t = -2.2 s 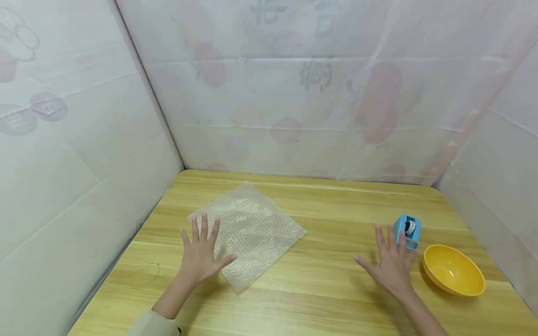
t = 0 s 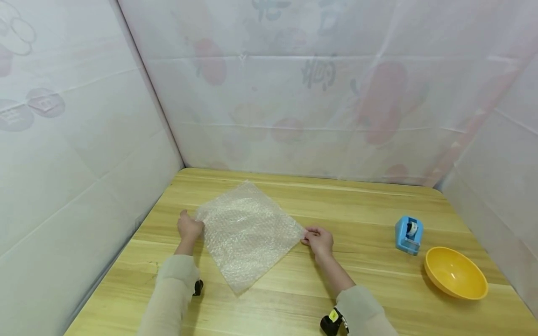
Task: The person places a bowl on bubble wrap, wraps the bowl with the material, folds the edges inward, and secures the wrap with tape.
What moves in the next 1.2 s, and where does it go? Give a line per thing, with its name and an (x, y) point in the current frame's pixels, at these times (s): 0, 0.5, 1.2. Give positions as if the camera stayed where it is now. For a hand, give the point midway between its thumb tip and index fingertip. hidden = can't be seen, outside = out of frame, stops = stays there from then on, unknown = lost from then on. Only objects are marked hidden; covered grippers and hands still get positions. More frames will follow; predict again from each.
clear bubble wrap sheet: (248, 234) (248, 234) (266, 239)
left hand: (192, 221) (191, 218) (211, 219)
right hand: (309, 234) (311, 233) (331, 240)

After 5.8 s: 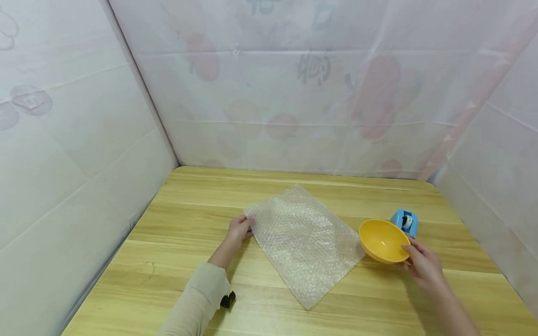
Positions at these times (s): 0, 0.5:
yellow plastic bowl: (385, 242) (349, 232)
right hand: (412, 243) (374, 230)

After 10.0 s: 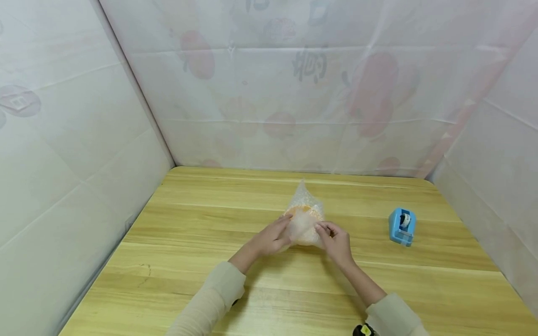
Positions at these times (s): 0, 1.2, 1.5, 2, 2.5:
left hand: (298, 231) (296, 219) (299, 219) (308, 242) (308, 243)
right hand: (320, 229) (323, 221) (306, 238) (305, 243) (307, 244)

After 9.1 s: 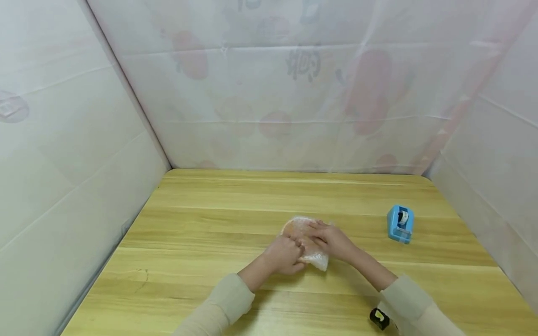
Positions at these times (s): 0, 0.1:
right hand: (313, 238) (323, 230)

